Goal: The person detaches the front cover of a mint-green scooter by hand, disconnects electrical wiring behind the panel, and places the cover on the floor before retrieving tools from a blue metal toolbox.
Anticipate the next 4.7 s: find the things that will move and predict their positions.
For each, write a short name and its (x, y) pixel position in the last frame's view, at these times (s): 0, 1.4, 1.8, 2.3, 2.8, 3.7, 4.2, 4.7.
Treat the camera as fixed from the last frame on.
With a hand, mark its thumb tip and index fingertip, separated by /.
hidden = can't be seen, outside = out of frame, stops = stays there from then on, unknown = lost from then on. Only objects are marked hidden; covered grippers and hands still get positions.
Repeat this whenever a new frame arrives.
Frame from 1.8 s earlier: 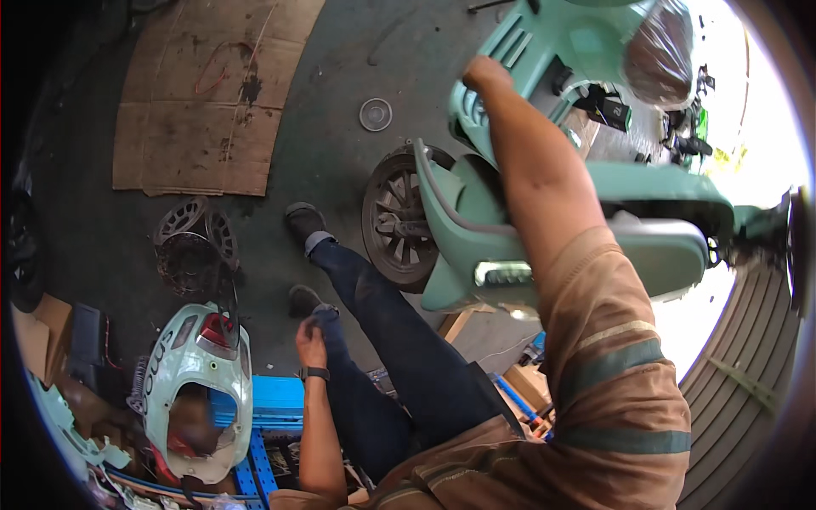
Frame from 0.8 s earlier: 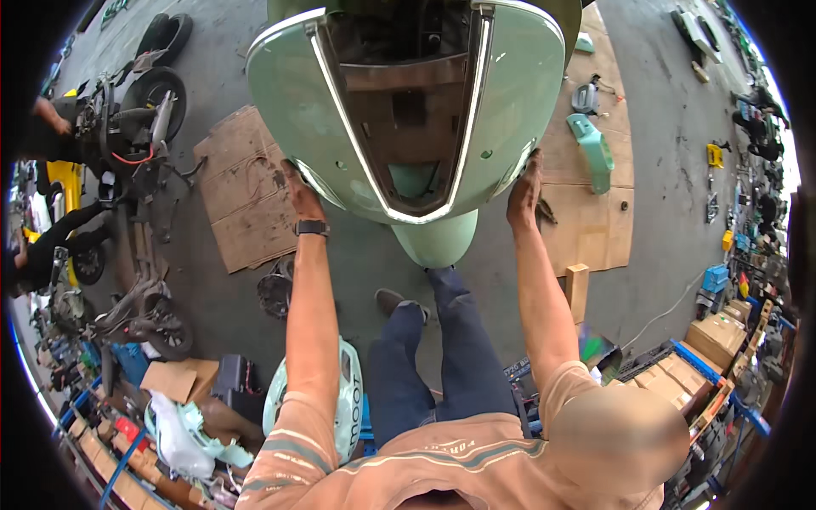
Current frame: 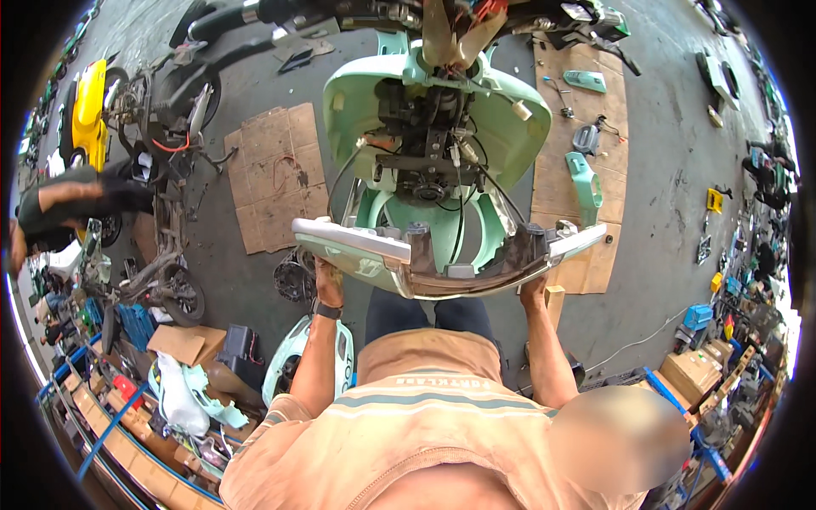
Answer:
mint-green scooter front cover: (440, 265) (419, 251) (419, 252) (429, 243) stops
left hand: (324, 259)/(324, 244) (323, 194)/(329, 195) (327, 186)/(329, 188) (365, 164)/(368, 158) (453, 151)/(454, 146) (434, 146)/(443, 137) (441, 148)/(444, 144) (404, 143)/(414, 132)
right hand: (536, 258)/(527, 248) (473, 173)/(483, 158) (466, 155)/(467, 151) (473, 166)/(467, 142) (476, 158)/(464, 144) (450, 158)/(445, 157) (455, 169)/(457, 152) (493, 171)/(495, 155)

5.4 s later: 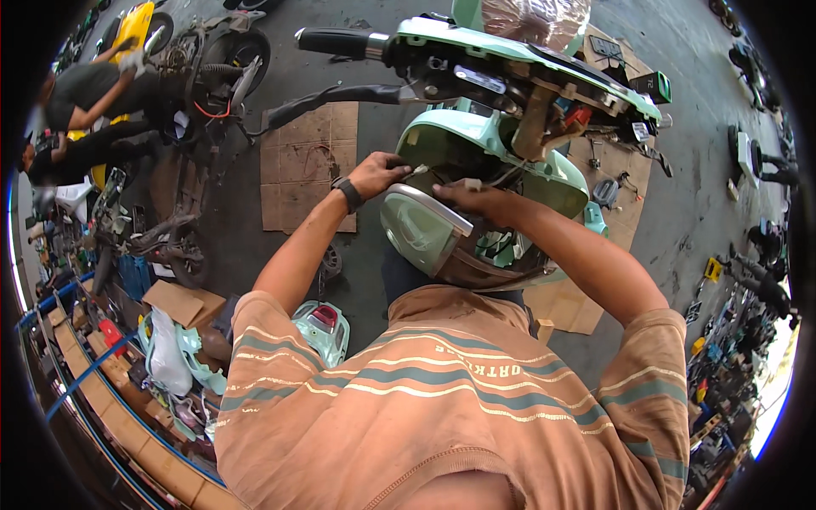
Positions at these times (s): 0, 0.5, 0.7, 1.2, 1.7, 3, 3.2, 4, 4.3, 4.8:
mint-green scooter front cover: (459, 249) (459, 249) (459, 249) (459, 249) (459, 249) (472, 262) (473, 262) (466, 282) (467, 286) (439, 239)
left hand: (408, 172)/(408, 174) (427, 188)/(436, 182) (434, 202)/(438, 200) (442, 234)/(439, 227) (432, 228)/(428, 220) (405, 248)/(411, 228) (413, 247)/(415, 232) (414, 279)/(414, 253) (399, 291)/(399, 261) (343, 244)/(340, 227)
right hand: (434, 191)/(434, 202) (422, 209)/(416, 213) (426, 226)/(426, 227) (442, 252)/(446, 243) (446, 283)/(448, 274) (541, 289)/(550, 256) (547, 274)/(554, 240) (544, 299)/(555, 267) (568, 282)/(567, 256) (539, 272)/(524, 258)

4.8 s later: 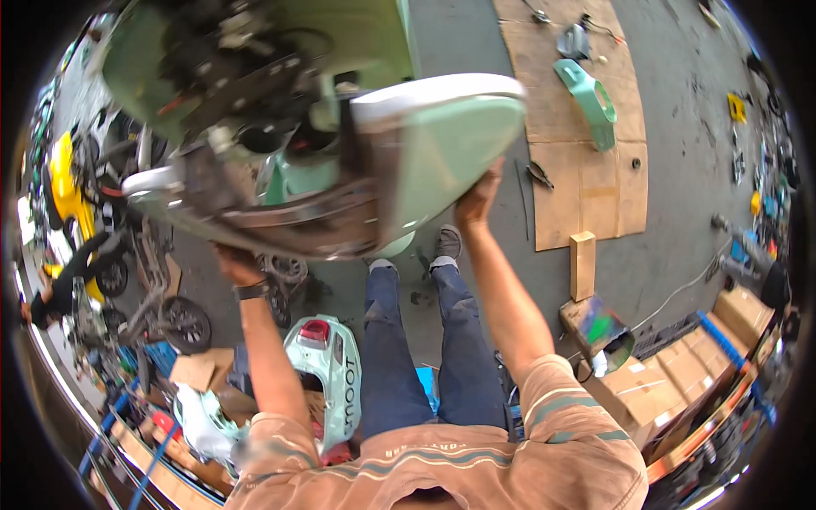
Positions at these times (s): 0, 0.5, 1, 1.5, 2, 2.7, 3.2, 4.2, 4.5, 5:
mint-green scooter front cover: (331, 178) (334, 116) (259, 201) (259, 256) (284, 310) (449, 335) (541, 224) (553, 212) stops
left hand: (221, 241)/(223, 224) (208, 200)/(220, 185) (177, 197)/(197, 181) (175, 239)/(189, 222) (215, 278)/(228, 265) (362, 326)/(363, 315) (520, 190)/(511, 165) (472, 256)/(459, 263) (367, 312)/(367, 307) (328, 350)/(329, 348)
right hand: (506, 154)/(473, 146) (499, 92)/(461, 113) (403, 196)/(398, 203) (416, 224)/(410, 229) (421, 294)/(403, 294) (582, 315)/(561, 305) (590, 261)/(573, 263) (509, 291)/(505, 298) (470, 300)/(472, 298) (410, 325)/(420, 322)

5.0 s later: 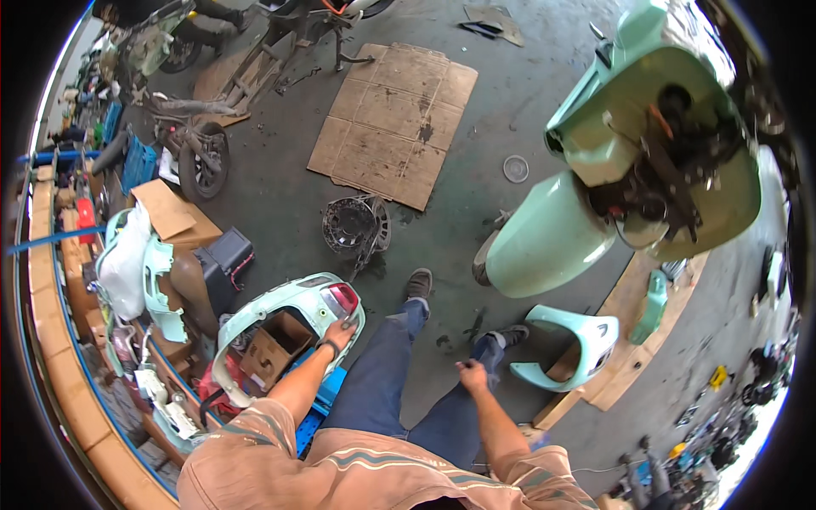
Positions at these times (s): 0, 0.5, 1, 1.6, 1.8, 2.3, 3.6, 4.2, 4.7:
left hand: (359, 328)/(356, 326) (365, 328)/(366, 329) (349, 267)/(350, 267) (327, 395)/(348, 366) (337, 376)/(355, 344) (334, 322)/(346, 298) (368, 359)/(370, 344) (378, 144)/(384, 146) (334, 166)/(339, 171)
right hand: (461, 364)/(467, 366) (507, 360)/(509, 362) (517, 428)/(518, 429) outside/(530, 477) outside/(521, 485) (424, 486)/(456, 462) (560, 423)/(554, 423) (521, 312)/(519, 315) (478, 291)/(470, 299)

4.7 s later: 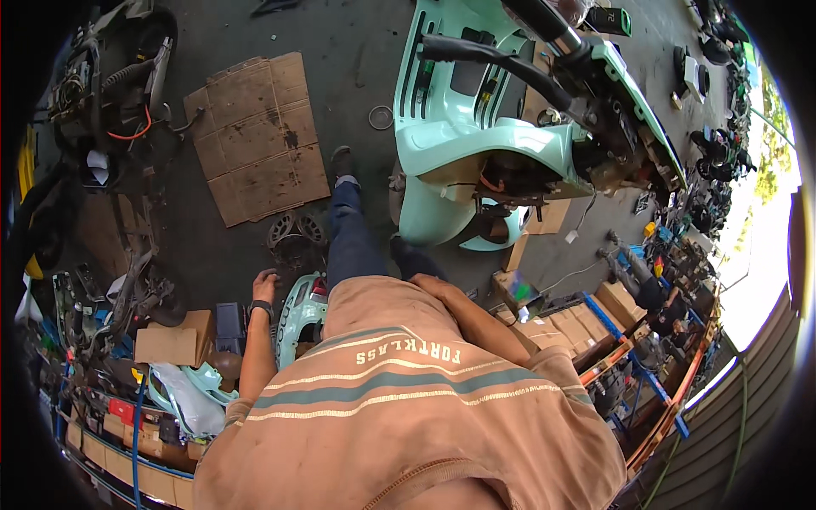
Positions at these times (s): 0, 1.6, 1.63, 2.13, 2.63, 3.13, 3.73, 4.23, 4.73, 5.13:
left hand: (274, 275)/(276, 270) (516, 122)/(493, 92) (517, 122)/(495, 93) (501, 129)/(487, 102) (490, 120)/(475, 103) (500, 118)/(488, 95) (514, 125)/(493, 103) (526, 119)/(500, 102) (529, 89)/(501, 78) (515, 77)/(493, 64)
right hand: (407, 287)/(405, 285) (496, 267)/(497, 262) (506, 254)/(509, 248) (534, 153)/(551, 140) (540, 143)/(541, 123) (541, 149)/(545, 125) (526, 125)/(532, 106) (536, 154)/(555, 128) (552, 169)/(570, 153) (547, 198)/(560, 184)

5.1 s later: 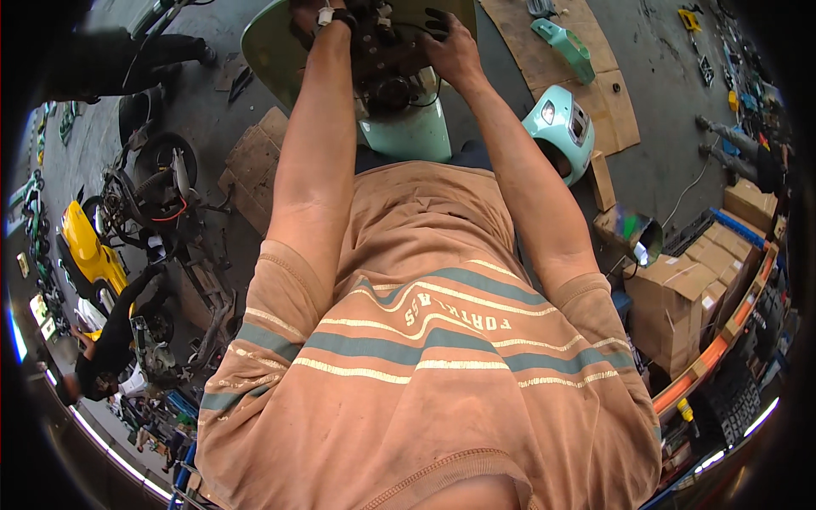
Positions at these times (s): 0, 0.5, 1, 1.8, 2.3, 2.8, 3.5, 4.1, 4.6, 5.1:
left hand: outside (308, 14)/(287, 19) outside outside outside outside outside (358, 5)/outside outside (292, 7)/(298, 4)
right hand: (419, 31)/(437, 12) (373, 8)/outside outside outside outside outside outside outside (432, 16)/outside (412, 23)/(409, 9)

